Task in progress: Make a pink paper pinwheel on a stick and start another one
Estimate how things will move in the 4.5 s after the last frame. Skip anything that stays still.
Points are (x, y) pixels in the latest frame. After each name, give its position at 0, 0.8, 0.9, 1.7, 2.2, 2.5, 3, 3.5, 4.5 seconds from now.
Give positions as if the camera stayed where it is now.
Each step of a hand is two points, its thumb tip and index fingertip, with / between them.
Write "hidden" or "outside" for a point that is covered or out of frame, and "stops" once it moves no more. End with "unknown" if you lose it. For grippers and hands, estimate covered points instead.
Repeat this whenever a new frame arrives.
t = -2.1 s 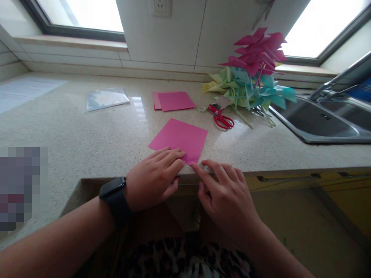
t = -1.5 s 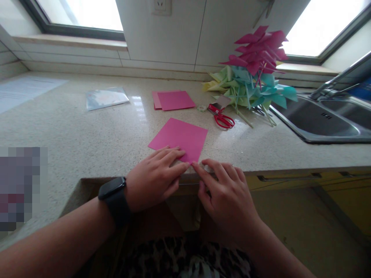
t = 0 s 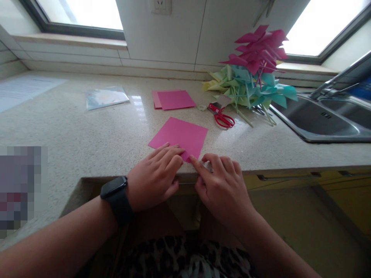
pink square paper sheet: (181, 140) (180, 139) (181, 139) (182, 139) (188, 141) stops
left hand: (178, 176)/(185, 164) (177, 176)/(186, 160) (178, 177)/(186, 160) (182, 176)/(192, 163) (184, 175)/(193, 167) stops
right hand: (201, 174)/(191, 159) (199, 175)/(190, 154) (199, 175)/(190, 153) (202, 173)/(193, 160) (203, 179)/(196, 168) (206, 181)/(198, 172) (204, 178)/(196, 163) (208, 183)/(198, 172) (206, 180)/(195, 168)

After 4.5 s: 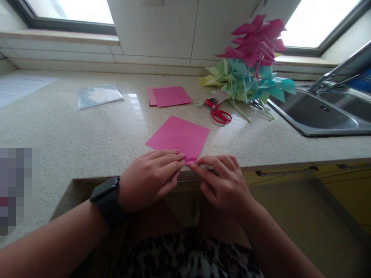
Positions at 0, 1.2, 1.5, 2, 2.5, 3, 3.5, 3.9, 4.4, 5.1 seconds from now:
right hand: (202, 178)/(191, 166) (202, 177)/(190, 165) (201, 176)/(189, 164) (198, 175)/(186, 158) (198, 173)/(185, 155) (198, 173)/(186, 154) (202, 176)/(190, 161) stops

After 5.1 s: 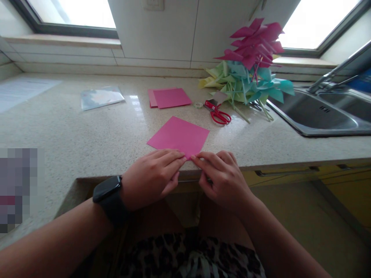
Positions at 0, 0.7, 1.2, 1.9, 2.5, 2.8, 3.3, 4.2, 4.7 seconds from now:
pink square paper sheet: (180, 138) (183, 137) (195, 139) (201, 139) (198, 139) (195, 145) (193, 143) (190, 145) (191, 147)
left hand: (178, 172)/(189, 160) (182, 174)/(191, 158) (185, 174)/(190, 159) (187, 174)/(195, 159) (188, 173)/(194, 161) (189, 173)/(189, 173) (185, 165)/(187, 162) (188, 172)/(189, 169) (187, 173)/(190, 168)
right hand: (202, 171)/(191, 159) (198, 172)/(190, 156) (198, 174)/(191, 158) (218, 159)/(209, 150) (217, 159)/(209, 151) (219, 160)/(212, 152) (222, 160)/(215, 153) (199, 169)/(199, 169) (199, 170)/(199, 169)

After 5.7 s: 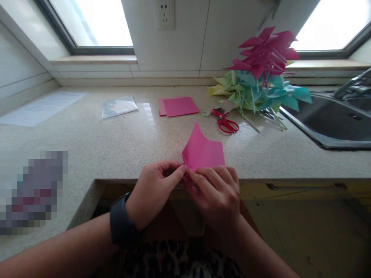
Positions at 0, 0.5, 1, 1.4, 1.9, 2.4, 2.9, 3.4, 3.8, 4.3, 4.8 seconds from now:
pink square paper sheet: (202, 153) (210, 219) (192, 193) (195, 176) (196, 164) (199, 162) (199, 163) (199, 162) (197, 162) (198, 163) (197, 165)
left hand: (189, 168)/(191, 170) (194, 187)/(193, 194) (190, 169)/(188, 177) (193, 146)/(191, 153) (193, 135)/(192, 141) (194, 137)/(193, 144) (194, 136)/(192, 142) (193, 134)/(194, 141) (194, 134)/(193, 139) (193, 135)/(194, 140) (193, 135)/(193, 144)
right hand: (187, 177)/(187, 178) (217, 174)/(208, 173) (192, 164)/(194, 172) (193, 145)/(193, 150) (194, 134)/(195, 141) (198, 138)/(198, 143) stops

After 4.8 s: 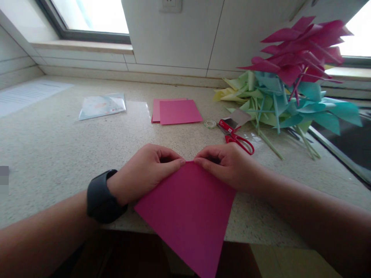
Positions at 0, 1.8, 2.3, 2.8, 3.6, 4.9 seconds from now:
pink square paper sheet: (189, 212) (178, 172) (167, 163) (168, 141) (179, 115) (185, 102)
left hand: (188, 162)/(188, 172) (172, 154)/(176, 147) unknown
right hand: (196, 161)/(194, 167) (201, 152)/(202, 154) (206, 150)/(207, 151) (208, 145)/(211, 146) (212, 134)/(217, 139) (203, 138)/(204, 140)

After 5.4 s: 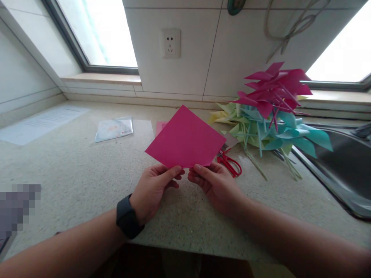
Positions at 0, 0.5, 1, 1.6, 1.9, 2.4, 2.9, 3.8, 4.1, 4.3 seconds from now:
pink square paper sheet: (185, 141) (184, 139) (182, 143) (179, 141) (180, 141) (179, 145) (181, 145) (179, 147) (179, 144) (181, 143)
right hand: (193, 165)/(193, 164) (191, 166)/(190, 168) (190, 163)/(189, 168) (187, 165)/(187, 169) (188, 165)/(187, 170) (187, 167)/(187, 169) (186, 167)/(185, 172) (187, 166)/(187, 174) (187, 166)/(186, 171) (187, 167)/(186, 170)

